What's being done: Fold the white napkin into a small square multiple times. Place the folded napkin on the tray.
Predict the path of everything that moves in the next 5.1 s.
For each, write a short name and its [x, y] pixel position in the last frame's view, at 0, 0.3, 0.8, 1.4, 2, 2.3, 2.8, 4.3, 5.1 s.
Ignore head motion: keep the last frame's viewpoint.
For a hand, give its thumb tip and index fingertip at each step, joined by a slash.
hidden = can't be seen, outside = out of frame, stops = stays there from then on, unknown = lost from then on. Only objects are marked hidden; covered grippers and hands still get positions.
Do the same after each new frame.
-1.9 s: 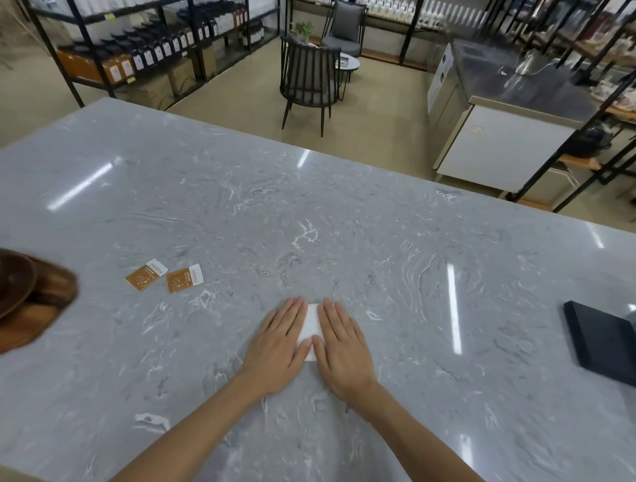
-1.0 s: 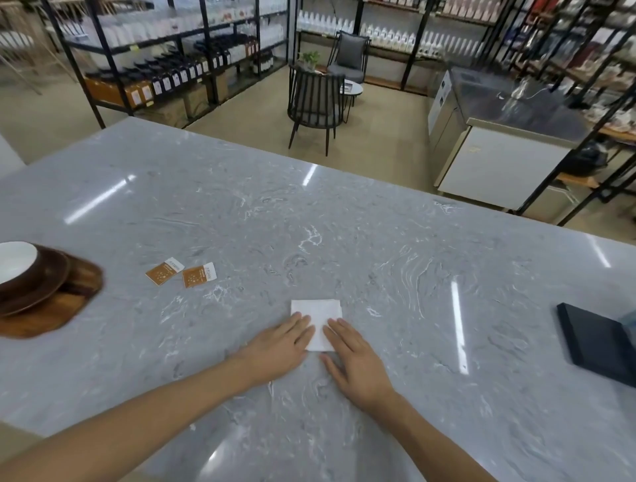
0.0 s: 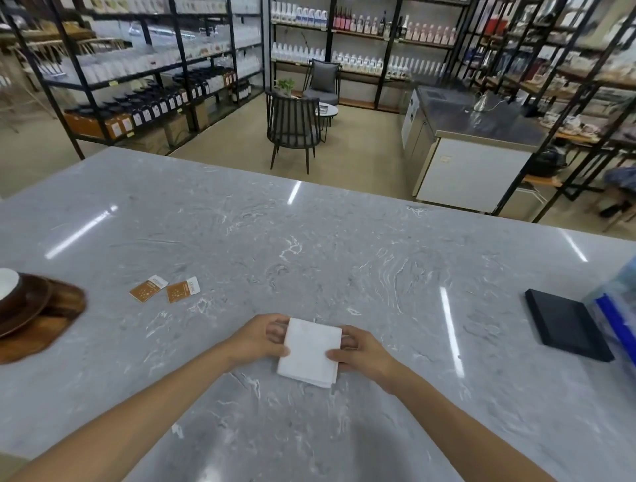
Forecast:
white paper napkin: [309, 352] [309, 352] [305, 369] [315, 374] [312, 385] [308, 359] [186, 377] outside outside
left hand: [285, 356]/[294, 328] [282, 353]/[289, 333] [272, 360]/[291, 354] [297, 377]/[318, 361] [325, 362]/[336, 347] [291, 341]/[297, 330] [155, 378]/[150, 380] outside outside
right hand: [328, 355]/[327, 335] [326, 359]/[328, 341] [338, 375]/[319, 363] [325, 387]/[317, 376] [332, 379]/[338, 360] [322, 369]/[317, 369] [209, 360]/[203, 363] outside outside

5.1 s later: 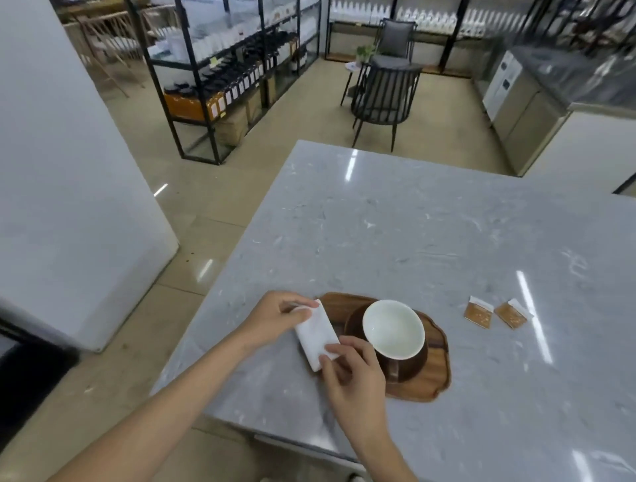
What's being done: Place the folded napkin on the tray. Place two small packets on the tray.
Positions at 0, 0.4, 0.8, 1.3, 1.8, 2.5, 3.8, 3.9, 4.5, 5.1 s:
white paper napkin: [317, 335] [326, 335] [325, 333] [328, 333] stops
small orange and white packet: [479, 312] [479, 312] [479, 312] [479, 312] [479, 312] [479, 312] [482, 290] [485, 290] [479, 286] [488, 311]
small orange and white packet: [513, 313] [513, 313] [513, 313] [513, 313] [513, 313] [513, 313] [513, 313] [513, 313] [511, 312] [528, 322]
left hand: [308, 313]/[316, 307] [334, 315]/[344, 312] [326, 319]/[344, 308] [320, 334]/[336, 311] [325, 332]/[344, 308] [378, 280]/[392, 265] [490, 287]/[485, 286] [492, 288]/[487, 285] [483, 285]/[482, 283] [491, 313]/[495, 304]
right hand: [326, 361]/[327, 353] [317, 369]/[324, 356] [304, 363]/[320, 350] [307, 362]/[324, 353] [313, 357]/[326, 348] [464, 325]/[459, 317] [496, 286]/[492, 290] [500, 286]/[494, 289] [512, 317]/[525, 319] [543, 312]/[544, 303]

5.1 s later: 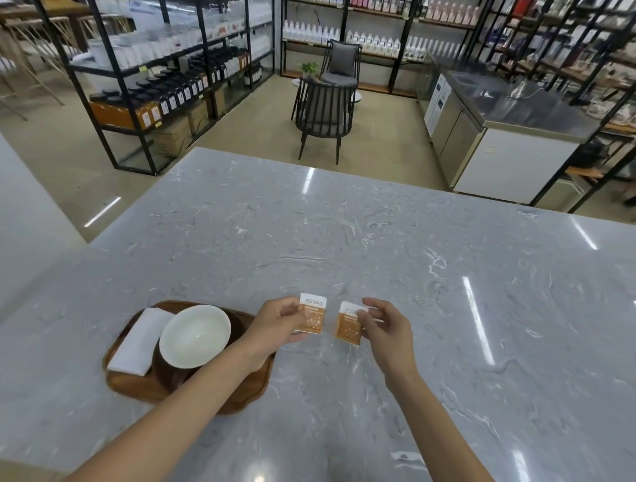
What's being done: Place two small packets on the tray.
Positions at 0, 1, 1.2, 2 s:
small orange and white packet: [311, 313] [267, 367] [256, 364] [247, 365]
small orange and white packet: [351, 323] [280, 369] [268, 364] [257, 365]
left hand: [309, 315]/[316, 306] [256, 390]/[257, 381] [246, 394]/[248, 377] [232, 403]/[236, 380]
right hand: [362, 312]/[363, 303] [288, 354]/[284, 351] [274, 350]/[272, 350] [271, 345]/[268, 343]

